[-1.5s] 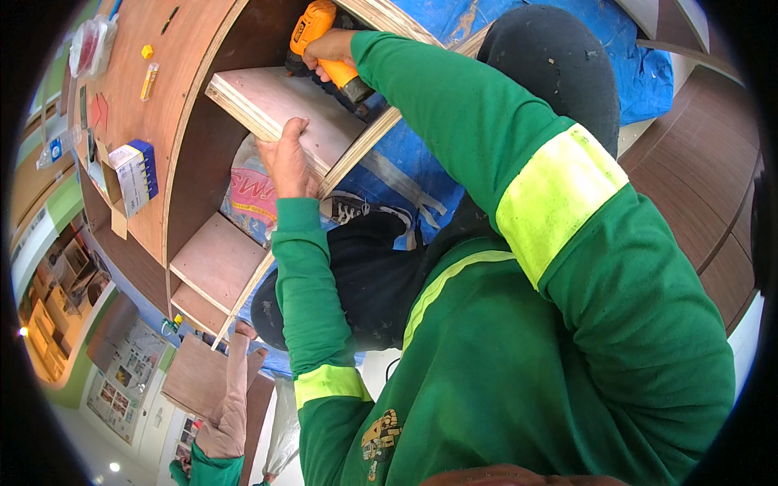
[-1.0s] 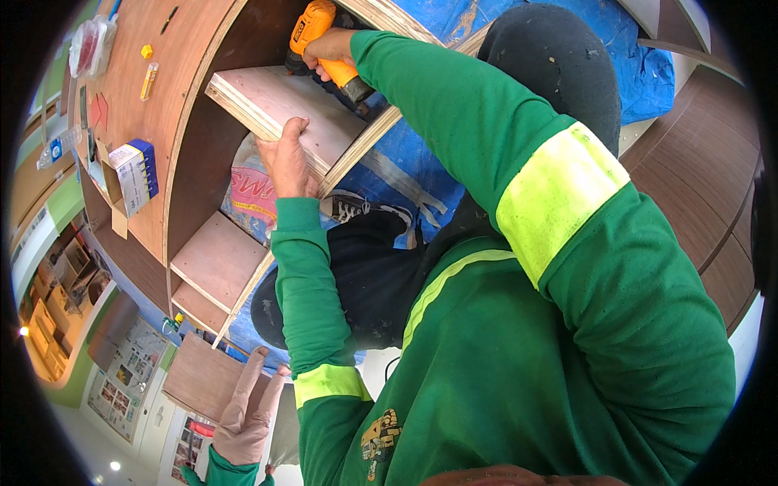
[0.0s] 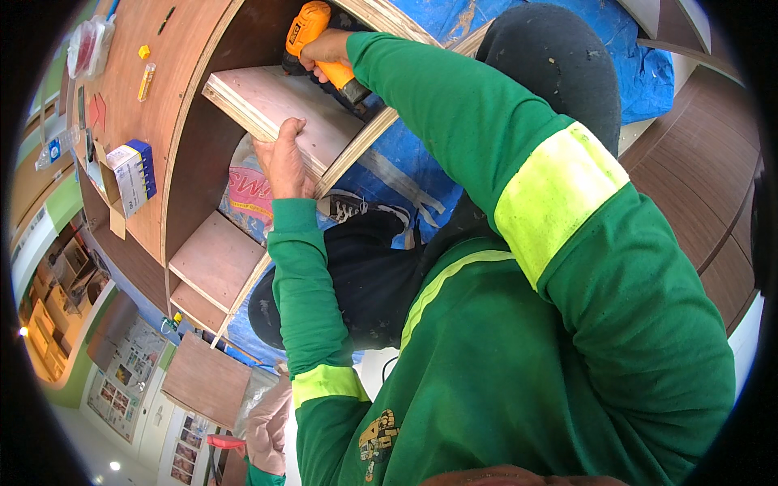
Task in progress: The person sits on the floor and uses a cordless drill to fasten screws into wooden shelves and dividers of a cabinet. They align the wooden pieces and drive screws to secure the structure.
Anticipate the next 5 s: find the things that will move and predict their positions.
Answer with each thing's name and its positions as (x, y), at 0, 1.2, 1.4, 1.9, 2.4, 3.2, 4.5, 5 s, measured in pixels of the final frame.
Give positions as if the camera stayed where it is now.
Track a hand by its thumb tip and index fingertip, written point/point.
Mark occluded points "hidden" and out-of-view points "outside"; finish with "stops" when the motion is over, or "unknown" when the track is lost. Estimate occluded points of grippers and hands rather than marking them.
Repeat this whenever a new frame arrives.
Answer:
orange and black cordless drill: (322, 52) (321, 50) (321, 49) (307, 38) (291, 34) (322, 53) (329, 60) (331, 57)
left hand: (297, 119)/(276, 108) (296, 120)/(273, 110) (293, 117)/(273, 108) (307, 121)/(292, 92) (328, 100)/(311, 94) (332, 121)/(327, 101) (270, 99)/(243, 114) (268, 98)/(246, 110)
right hand: (302, 66)/(305, 64) (298, 65)/(300, 61) (305, 66)/(307, 62) (300, 59)/(318, 37) (290, 53)/(309, 35) (297, 60)/(303, 57) (306, 70)/(308, 67) (307, 69)/(309, 66)

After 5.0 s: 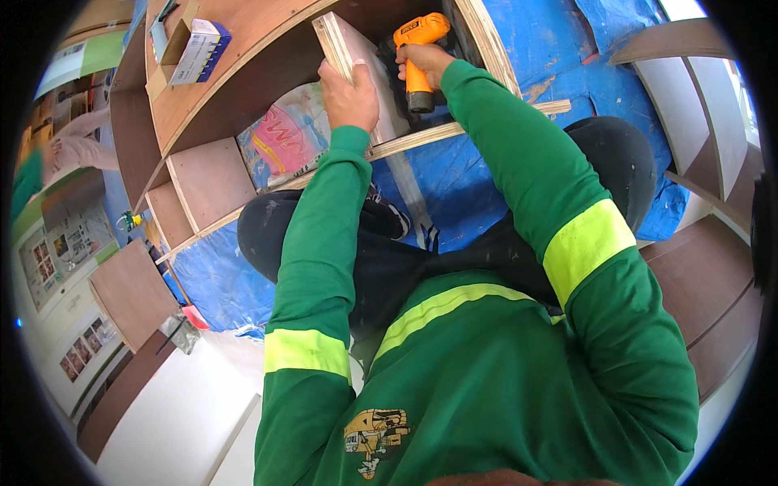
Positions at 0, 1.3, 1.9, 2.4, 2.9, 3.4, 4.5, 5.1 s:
orange and black cordless drill: (417, 58) (453, 49) (408, 44) (400, 66) (395, 78) (401, 84) (417, 86) (416, 91)
left hand: (358, 58)/(330, 58) (365, 47)/(310, 32) (418, 70)/(422, 40) (436, 105)/(426, 67) (386, 112)/(365, 45) (393, 111)/(369, 83) (404, 108)/(382, 83) (398, 113)/(381, 88)
right hand: (393, 57)/(395, 55) (419, 55)/(432, 52) (413, 16)/(430, 70) (416, 94)/(400, 84) (398, 101)/(385, 77) (429, 112)/(408, 94) (428, 104)/(413, 98) (431, 107)/(412, 100)

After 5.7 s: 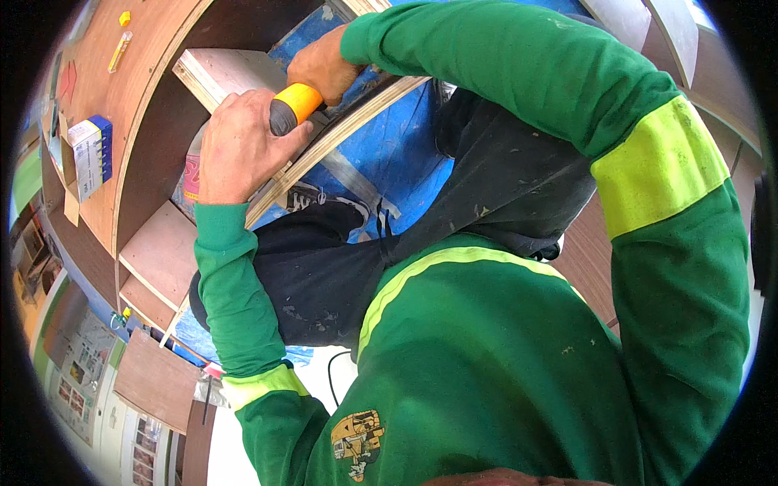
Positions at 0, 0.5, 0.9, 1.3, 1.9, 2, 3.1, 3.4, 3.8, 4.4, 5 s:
left hand: (301, 128)/(275, 105) (299, 121)/(273, 99) (302, 124)/(275, 105) (298, 116)/(273, 98) (295, 117)/(270, 102) (295, 115)/(270, 100) (289, 119)/(271, 94) (289, 124)/(274, 96) (296, 130)/(276, 103) (285, 130)/(273, 99) (297, 131)/(277, 99)

